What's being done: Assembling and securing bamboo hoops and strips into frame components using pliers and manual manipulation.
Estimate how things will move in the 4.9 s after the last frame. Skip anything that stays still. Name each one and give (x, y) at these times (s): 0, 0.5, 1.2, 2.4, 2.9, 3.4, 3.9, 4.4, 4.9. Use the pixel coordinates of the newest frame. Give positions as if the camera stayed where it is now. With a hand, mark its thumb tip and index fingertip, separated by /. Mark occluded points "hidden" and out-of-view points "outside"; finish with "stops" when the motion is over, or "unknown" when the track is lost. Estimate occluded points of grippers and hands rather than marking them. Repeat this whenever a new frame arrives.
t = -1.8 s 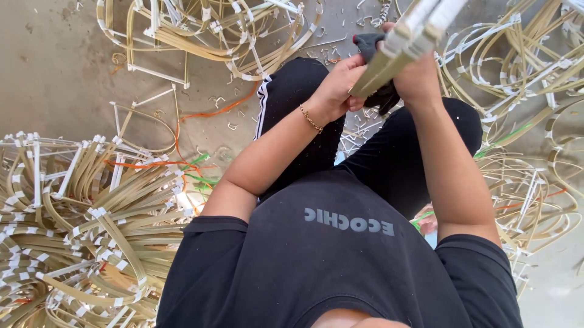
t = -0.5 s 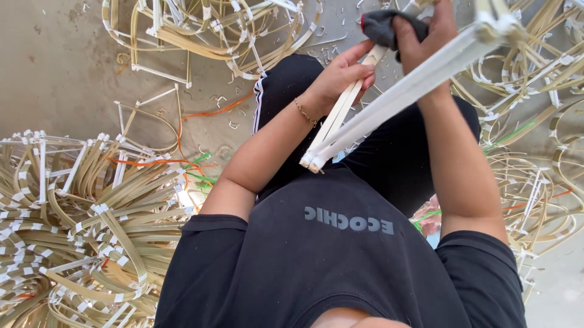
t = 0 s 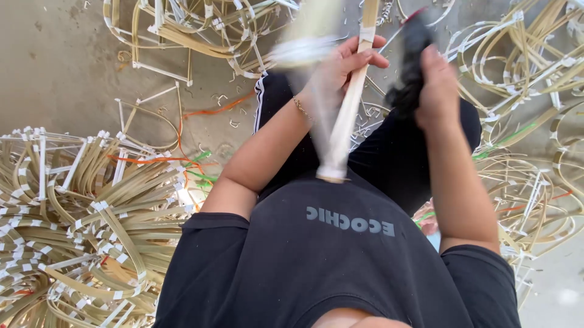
D-shaped bamboo frame with white bar: (338, 82) (452, 44) (473, 79) (472, 33) (480, 27) (459, 51) (466, 41) (470, 59) (460, 31)
dark grey cloth with red trim: (411, 64) (432, 66) (430, 57) outside (413, 47) (398, 55) (458, 22) (467, 26) (434, 39)
left hand: (372, 59)/(382, 51) (375, 67)/(386, 46) (379, 81)/(396, 69) (373, 85)/(391, 64) (371, 81)/(383, 71) (370, 85)/(384, 71) (376, 88)/(394, 69) (374, 91)/(391, 75) (373, 86)/(390, 73)
right hand: (432, 50)/(420, 52) (463, 46)/(455, 42) (420, 40)/(434, 38) outside (404, 36)/(409, 29) (392, 50)/(409, 26) (475, 3)/outside (479, 8)/(483, 5) (422, 35)/(419, 30)

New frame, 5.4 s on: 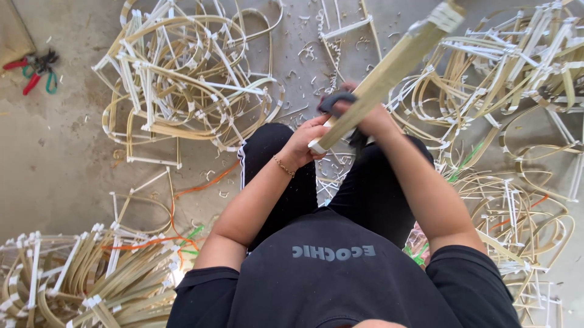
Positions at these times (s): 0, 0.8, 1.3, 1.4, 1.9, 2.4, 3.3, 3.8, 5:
D-shaped bamboo frame with white bar: (385, 77) (369, 70) (382, 100) (365, 110) (341, 123) (339, 129) (230, 158) (238, 172) (258, 177)
dark grey cloth with red trim: (341, 109) (344, 124) (378, 157) (365, 165) (322, 187) (301, 193) (475, 189) (446, 181) (409, 206)
left hand: (331, 129)/(342, 115) (327, 128)/(335, 125) (294, 102)/(307, 84) (301, 102)/(297, 76) (279, 92)/(291, 93) (279, 95)/(293, 90) (277, 112)/(287, 125) (272, 116)/(280, 128) (278, 134)/(284, 141)
right hand: (340, 108)/(345, 89) (348, 105)/(344, 92) (393, 133)/(391, 145) (383, 142)/(384, 153) (365, 172)/(373, 168) (359, 194)/(364, 182) (461, 198)/(464, 197) (417, 196)/(429, 189) (394, 198)/(396, 197)

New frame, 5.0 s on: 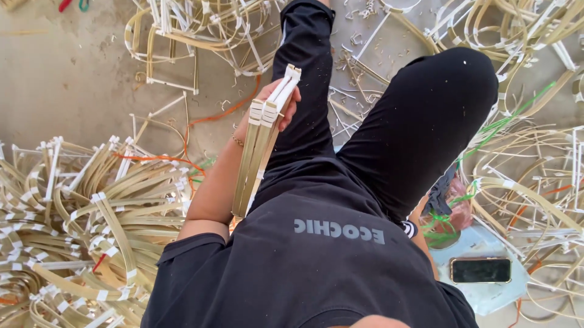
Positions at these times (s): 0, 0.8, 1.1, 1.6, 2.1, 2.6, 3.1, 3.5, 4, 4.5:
D-shaped bamboo frame with white bar: (262, 137) (266, 142) (260, 129) (265, 151) (284, 158) (292, 182) (296, 183) (292, 178) (301, 184) (300, 184)
red-handled pruning shears: hidden (503, 145) (463, 141) (367, 106) (399, 119) (408, 112) (364, 153) (370, 147) (372, 145) (367, 148)
left hand: (288, 90)/(295, 99) (296, 91)/(304, 100) (295, 83)/(302, 99) (289, 96)/(297, 103) (312, 93)/(324, 92) (322, 105)/(338, 89) (324, 114)/(339, 96) (323, 111)/(338, 106) (330, 116)/(343, 115) (332, 122)/(345, 120)
right hand: (416, 177)/(419, 176) (508, 157)/(504, 155) (476, 154)/(484, 152) (354, 159)/(396, 114) (404, 140)/(407, 131) (385, 160)/(390, 134) (373, 183)/(373, 158) (377, 185)/(370, 144) (377, 184)/(370, 130) (364, 175)/(367, 143)

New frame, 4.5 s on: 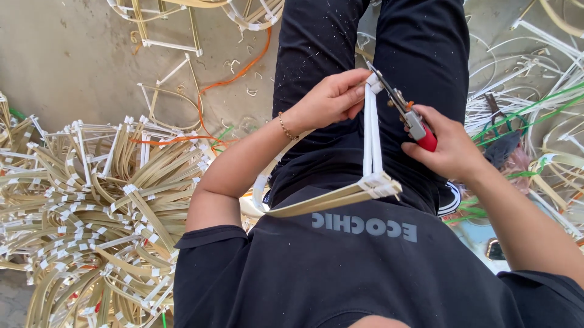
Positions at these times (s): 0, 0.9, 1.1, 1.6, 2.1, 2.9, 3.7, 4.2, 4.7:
D-shaped bamboo frame with white bar: (328, 164) (318, 118) (321, 146) (316, 161) (312, 160) (324, 161) (371, 58) (448, 52) (392, 78)
red-handled pruning shears: (408, 114) (410, 42) (443, 56) (448, 87) (448, 87) (424, 116) (375, 136) (377, 121) (377, 121)
left hand: (367, 89)/(382, 83) (377, 93)/(387, 49) (368, 80)/(385, 72) (362, 79)/(360, 93) (355, 81)/(358, 100) (378, 87)/(373, 107) (302, 5)/(301, 9) (345, 96)/(348, 54) (326, 37)/outside
right hand: (403, 149)/(408, 108) (379, 87)/(386, 49) (422, 113)/(438, 59) (429, 136)/(437, 107) (421, 142)/(421, 110) (426, 161)/(424, 100) (397, 163)/(395, 115) (445, 69)/(440, 51) (427, 105)/(420, 92)

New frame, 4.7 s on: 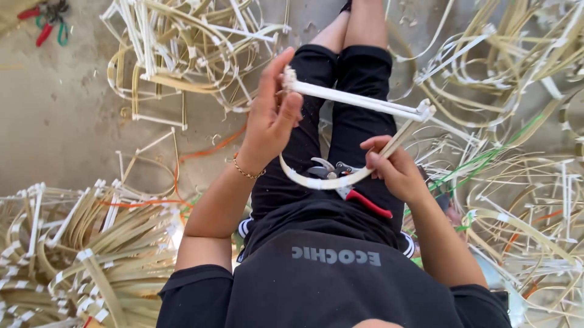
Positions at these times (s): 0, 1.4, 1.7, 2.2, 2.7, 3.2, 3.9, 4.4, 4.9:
D-shaped bamboo frame with white bar: hidden hidden hidden hidden (408, 15) (351, 84) (363, 93) (393, 107) (358, 98)
left hand: (300, 100)/(290, 58) (176, 64)/(167, 60) (282, 75)/(267, 50) (290, 75)/(278, 56) (295, 74)/(285, 57) (302, 76)/(309, 66) (304, 123)/(299, 91) (331, 170)/(328, 158) (303, 130)/(301, 117)
right hand: (375, 155)/(368, 147) (414, 128)/(422, 112) (420, 93)/(427, 80) (401, 39)/(409, 22) (475, 37)/(447, 55) (358, 141)/(361, 130) (395, 109)/(395, 94) (387, 119)/(383, 109) (378, 123)/(377, 110)

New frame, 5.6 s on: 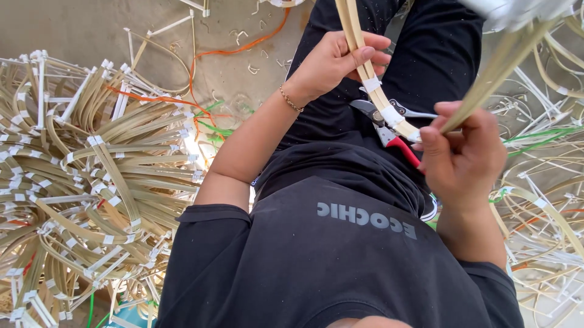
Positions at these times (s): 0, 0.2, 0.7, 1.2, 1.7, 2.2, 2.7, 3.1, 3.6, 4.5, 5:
red-handled pruning shears: (391, 126) (391, 126) (391, 126) (391, 126) (391, 126) (391, 126) (391, 126) (409, 127) (445, 144) (416, 137) (447, 115)
D-shaped bamboo frame with white bar: (433, 59) (437, 56) (408, 48) (397, 51) (391, 54) (392, 55) (389, 56) (339, 115) (331, 165) (339, 159) (347, 116)
left hand: (371, 48)/(385, 42) (371, 47)/(384, 42) (367, 38)/(374, 34) outside outside outside outside/(332, 8) (354, 16)/(368, 23) (399, 104)/(410, 113) (393, 107)/(396, 117) (376, 42)/(383, 37)
right hand: (426, 126)/(443, 114) (425, 125)/(441, 112) (399, 123)/(415, 109) (393, 128)/(406, 113) (383, 138)/(397, 121) (384, 136)/(400, 120) (383, 139)/(399, 111) (411, 158)/(438, 114) (423, 185)/(428, 139) (408, 162)/(419, 133) (419, 149)/(428, 126)

